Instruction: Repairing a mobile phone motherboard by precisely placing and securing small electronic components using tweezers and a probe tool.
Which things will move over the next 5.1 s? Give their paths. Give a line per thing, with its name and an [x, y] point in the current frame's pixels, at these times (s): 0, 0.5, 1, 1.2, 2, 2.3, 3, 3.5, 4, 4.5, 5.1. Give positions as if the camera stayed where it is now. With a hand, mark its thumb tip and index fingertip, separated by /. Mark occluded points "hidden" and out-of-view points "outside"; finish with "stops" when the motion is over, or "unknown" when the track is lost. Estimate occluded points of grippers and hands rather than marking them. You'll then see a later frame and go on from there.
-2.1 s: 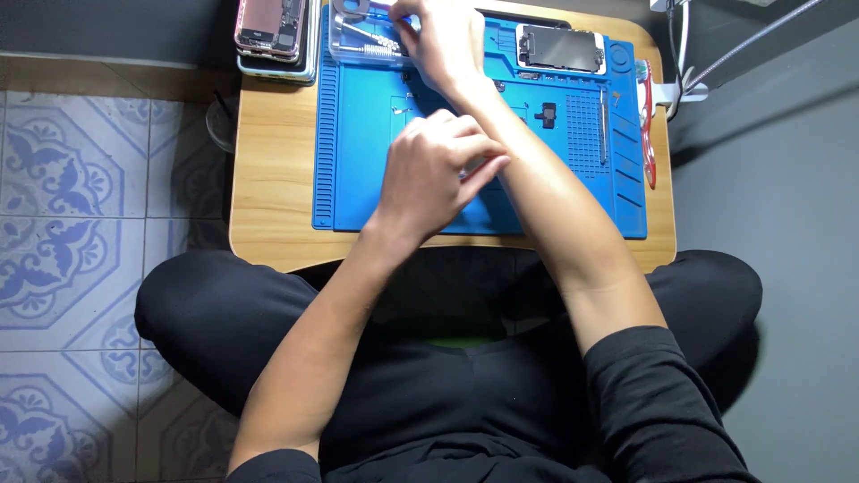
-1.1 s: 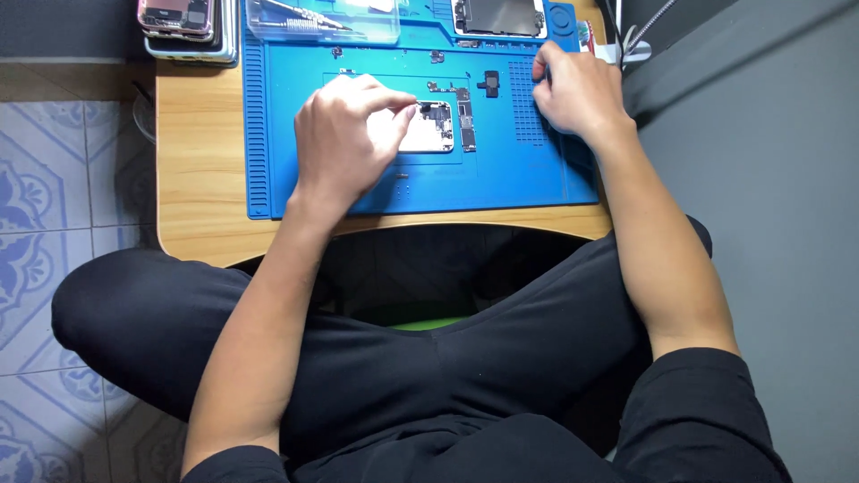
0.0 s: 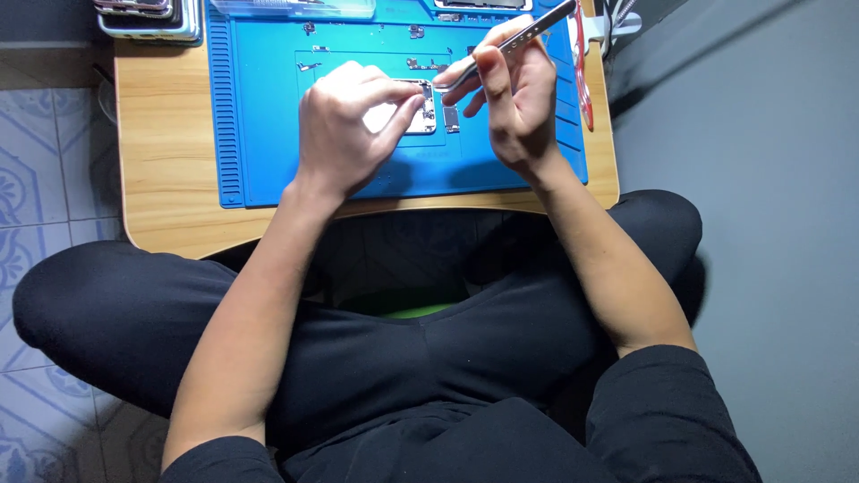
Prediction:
curved metal tweezers: [511, 43] [492, 57] [493, 52] [489, 57] [492, 52] [494, 50] [513, 45] [500, 55] [408, 140] [397, 151] [426, 125]
left hand: [416, 94]/[414, 95] [420, 97]/[421, 97] [420, 97]/[423, 94] [421, 96]/[423, 95] [425, 103]/[427, 98] [415, 99]/[419, 64] [510, 317]/[534, 276] [527, 323]/[520, 267] [517, 298]/[521, 270] [512, 300]/[490, 305] [509, 299]/[496, 294]
right hand: [488, 60]/[481, 52] [461, 73]/[462, 64] [460, 69]/[462, 59] [455, 72]/[457, 64] [461, 67]/[462, 61] [463, 63]/[465, 56] [499, 49]/[496, 44] [469, 67]/[469, 60] [384, 148]/[382, 150] [371, 152]/[374, 157] [392, 132]/[391, 132]

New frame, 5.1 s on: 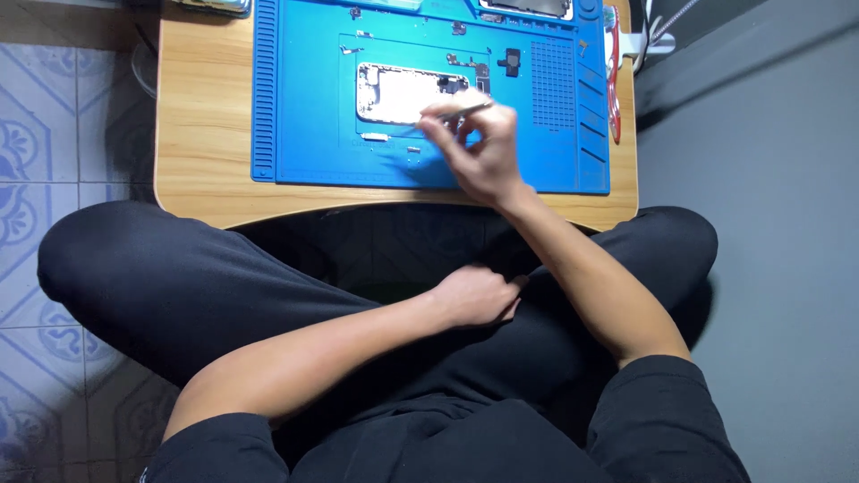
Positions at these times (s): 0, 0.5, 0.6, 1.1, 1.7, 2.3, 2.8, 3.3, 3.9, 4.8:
curved metal tweezers: [456, 114] [560, 80] [564, 74] [508, 107] [497, 92] [498, 85] [511, 92] [500, 99] stops
left hand: [514, 299]/[501, 293] [509, 235]/[538, 221] [487, 156]/[510, 140] [452, 83]/[457, 74] [438, 72]/[436, 57] [446, 86]/[446, 68] [398, 80]/[396, 75] [395, 96]/[396, 96] [395, 95]/[397, 91] [395, 94]/[397, 88]
right hand: [420, 118]/[419, 117] [549, 71]/[541, 44] [553, 62]/[538, 38] [492, 112]/[486, 89] [488, 106]/[485, 77] [473, 92]/[475, 80] [493, 88]/[494, 84] [491, 96]/[487, 93] [493, 93]/[486, 93] [500, 93]/[489, 91]

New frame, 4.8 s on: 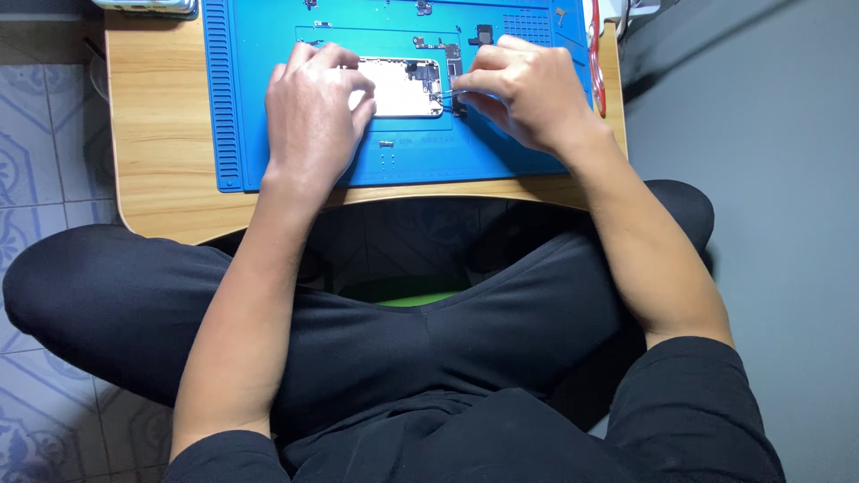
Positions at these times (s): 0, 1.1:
curved metal tweezers: [468, 91] [394, 143]
left hand: [364, 94]/[366, 88] [329, 75]/[326, 50]
right hand: [472, 83]/[460, 83] [388, 148]/[384, 148]

